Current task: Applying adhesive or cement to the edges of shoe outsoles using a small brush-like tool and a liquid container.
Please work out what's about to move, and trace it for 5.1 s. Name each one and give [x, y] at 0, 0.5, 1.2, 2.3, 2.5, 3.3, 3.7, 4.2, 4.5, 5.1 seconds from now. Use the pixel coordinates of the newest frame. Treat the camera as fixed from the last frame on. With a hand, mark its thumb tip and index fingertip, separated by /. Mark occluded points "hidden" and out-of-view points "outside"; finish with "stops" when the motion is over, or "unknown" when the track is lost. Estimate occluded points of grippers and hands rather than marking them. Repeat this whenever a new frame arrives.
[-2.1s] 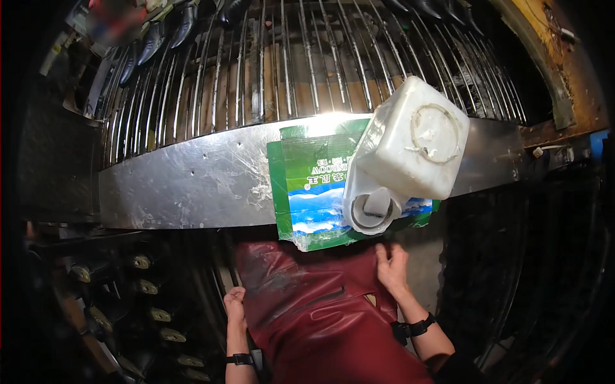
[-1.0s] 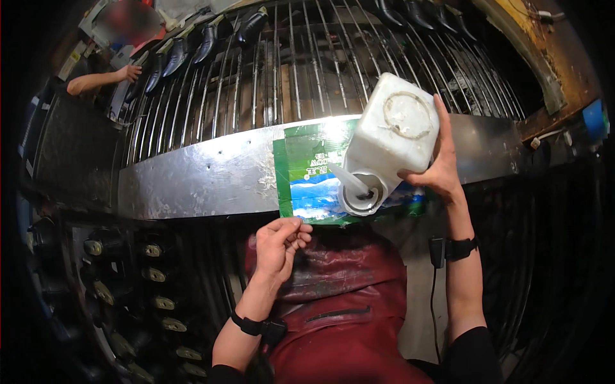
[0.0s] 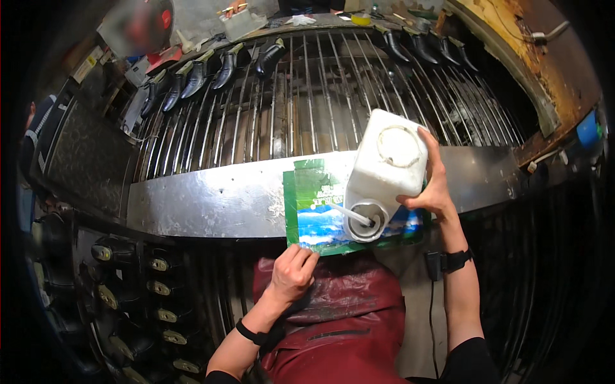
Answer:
glue brush with pale handle: [352, 214] [352, 214] [387, 223] [395, 247] [387, 248] [300, 245] [292, 203] [305, 264] [304, 320] [314, 294]
black shoe with pink bottom: hidden hidden [154, 259] [224, 292] [226, 257] [264, 274] [265, 275] [266, 273] stops
left hand: [308, 265]/[315, 253] [279, 271]/[269, 261] [154, 264]/[157, 257] [198, 278]/[214, 264] [237, 248]/[223, 233] [259, 278]/[256, 271] [262, 279]/[259, 272] [261, 273]/[258, 266] [261, 269]/[257, 261] [263, 266]/[258, 248]
right hand: [401, 198]/[420, 129] [401, 218]/[438, 167] [386, 226]/[390, 223] [395, 250]/[396, 245] [388, 253]/[389, 248] [305, 249]/[304, 247] [295, 208]/[298, 209] [309, 270]/[307, 266] [310, 325]/[299, 316] [319, 301]/[317, 291]

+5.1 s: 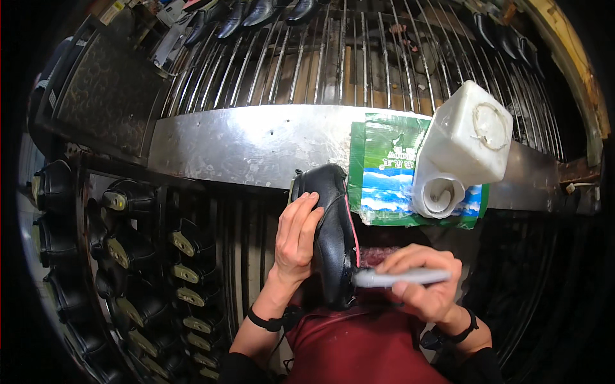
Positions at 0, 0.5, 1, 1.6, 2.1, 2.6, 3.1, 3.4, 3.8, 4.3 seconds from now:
glue brush with pale handle: [399, 277] [416, 286] [431, 195] [449, 212] [435, 236] [425, 270] [424, 297] [438, 294] [467, 264] [432, 218]
black shoe with pink bottom: [327, 235] [332, 213] [314, 147] [345, 233] [349, 239] [345, 229] [347, 217] [354, 209] [366, 206] [349, 216]
left hand: [319, 228]/[319, 207] [310, 200]/[315, 169] [317, 191]/[306, 138] [332, 267]/[325, 223] [325, 264]/[335, 225] [325, 237]/[338, 214] [326, 209]/[346, 207] [327, 194]/[358, 196] [333, 198]/[363, 185] [315, 224]/[339, 203]
right hand: [395, 283]/[393, 271] [407, 301]/[406, 281] [429, 206]/[429, 198] [454, 207]/[447, 207] [439, 234]/[432, 233] [417, 280]/[414, 270] [406, 310]/[414, 292] [429, 309]/[429, 291] [463, 282]/[460, 262] [442, 220]/[432, 214]

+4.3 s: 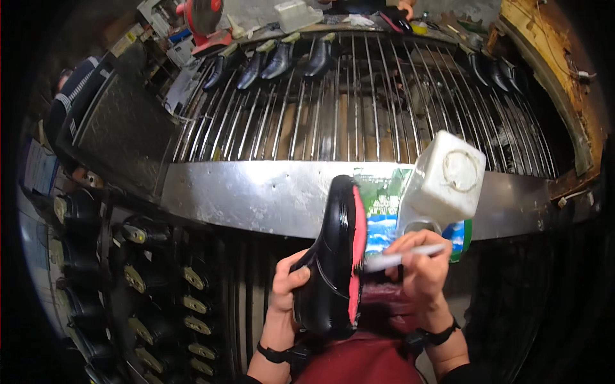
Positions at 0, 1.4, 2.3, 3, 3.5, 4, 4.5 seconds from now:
glue brush with pale handle: [400, 257] [434, 249] [353, 260] [353, 311] [368, 297] [364, 287] [432, 244]
black shoe with pink bottom: [332, 259] [311, 123] stops
black shoe with pink bottom: hidden [233, 287] [307, 273] [308, 271] [313, 268] [316, 240] [300, 207]
left hand: [304, 266]/[326, 249] [211, 285]/[216, 277] [301, 274]/[300, 267] [304, 266]/[302, 257] [308, 260]/[305, 240] [299, 233]/[298, 200] [300, 247]/[288, 208]
right hand: [407, 258]/[401, 254] [430, 247]/[434, 244] [352, 255]/[349, 254] [346, 315]/[342, 306] [361, 297]/[360, 293] [359, 295]/[354, 278] [434, 242]/[431, 239]

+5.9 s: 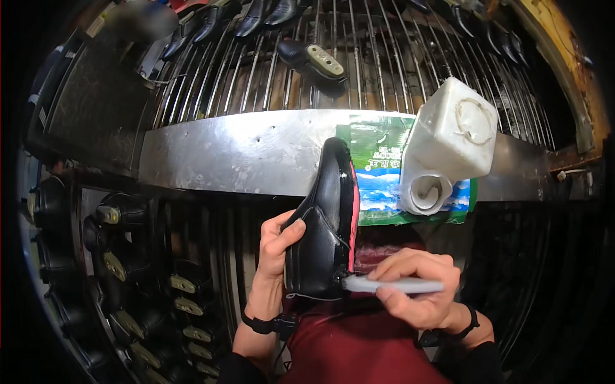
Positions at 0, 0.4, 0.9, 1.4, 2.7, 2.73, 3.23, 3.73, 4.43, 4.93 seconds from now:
glue brush with pale handle: [391, 284] [406, 298] [431, 168] [450, 191] [439, 208] [438, 208] [377, 219] [366, 184] [383, 253] [401, 282]
black shoe with pink bottom: [323, 223] [322, 224] [327, 191] [273, 70] [297, 63] stops
black shoe with pink bottom: hidden hidden hidden hidden [223, 240] [227, 239] [313, 235] [312, 237] [317, 238] [324, 218]
left hand: [302, 223]/[317, 214] [291, 206]/[326, 201] [283, 188]/[307, 180] [284, 62]/[267, 63] [230, 277]/[205, 236] [241, 274]/[214, 234] [306, 233]/[305, 227] [306, 234]/[307, 227] [309, 228]/[309, 214] [303, 199]/[307, 173]
right hand: [383, 293]/[385, 281] [395, 310]/[393, 294] [440, 164]/[430, 160] [466, 190]/[453, 189] [436, 207]/[438, 203] [435, 207]/[436, 204] [384, 213]/[379, 210] [366, 178]/[365, 178] [386, 259]/[378, 257] [391, 299]/[392, 278]

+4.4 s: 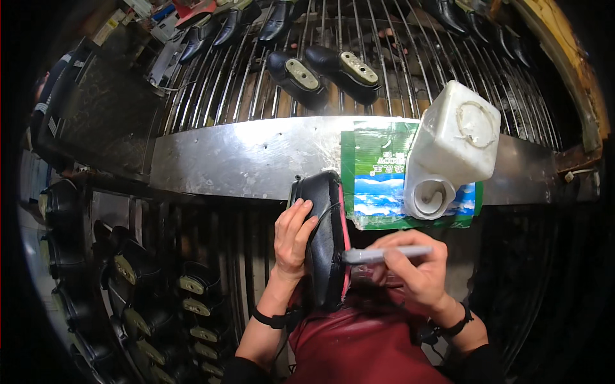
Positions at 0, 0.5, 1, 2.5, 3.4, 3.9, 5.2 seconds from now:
glue brush with pale handle: [384, 254] [397, 283] [419, 192] [392, 287] [413, 253] [435, 198] [442, 212]
black shoe with pink bottom: [321, 240] [327, 219] [311, 150] [333, 227] [334, 216] [273, 82] [288, 78]
left hand: [314, 230]/[314, 216] [307, 202]/[311, 177] [307, 193]/[296, 150] [313, 227]/[328, 210] [316, 227]/[322, 214] [265, 77]/[244, 77] [189, 300]/[179, 263]
right hand: [386, 260]/[379, 259] [387, 299]/[387, 278] [421, 198]/[420, 190] [384, 292]/[390, 279] [412, 237]/[407, 220] [430, 202]/[438, 194] [440, 208]/[442, 203]

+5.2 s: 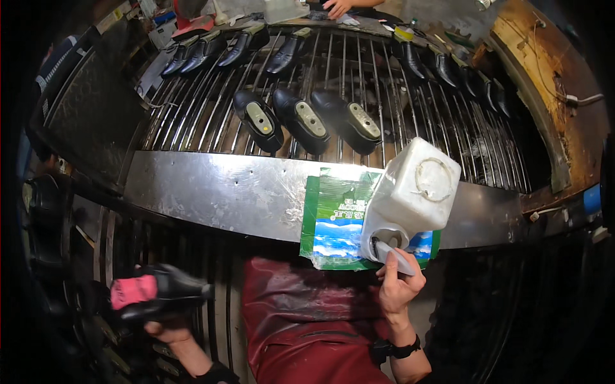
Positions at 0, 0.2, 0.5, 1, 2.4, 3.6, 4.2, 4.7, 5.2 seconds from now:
glue brush with pale handle: [393, 257] [388, 254] [333, 268] [321, 225] [342, 272] [377, 268] [339, 318] [346, 335] [342, 286]
black shoe with pink bottom: [160, 294] [220, 295] [273, 276] [272, 276] [282, 233] [298, 282] [289, 269] [286, 264] [285, 259]
left hand: [156, 321]/[147, 284] [230, 287]/[206, 264] [266, 274]/[266, 266] [268, 275]/[267, 268] [277, 237]/[268, 194] [274, 300]/[284, 269] [268, 270]/[283, 255] [256, 249]/[286, 243] [249, 256]/[279, 243]
right hand: [391, 253]/[393, 249] [405, 248]/[396, 250] [342, 259]/[338, 258] [318, 222]/[318, 223] [337, 281]/[334, 265] [382, 264]/[376, 268] [329, 330]/[331, 321] [338, 344]/[333, 331] [350, 279]/[343, 266]

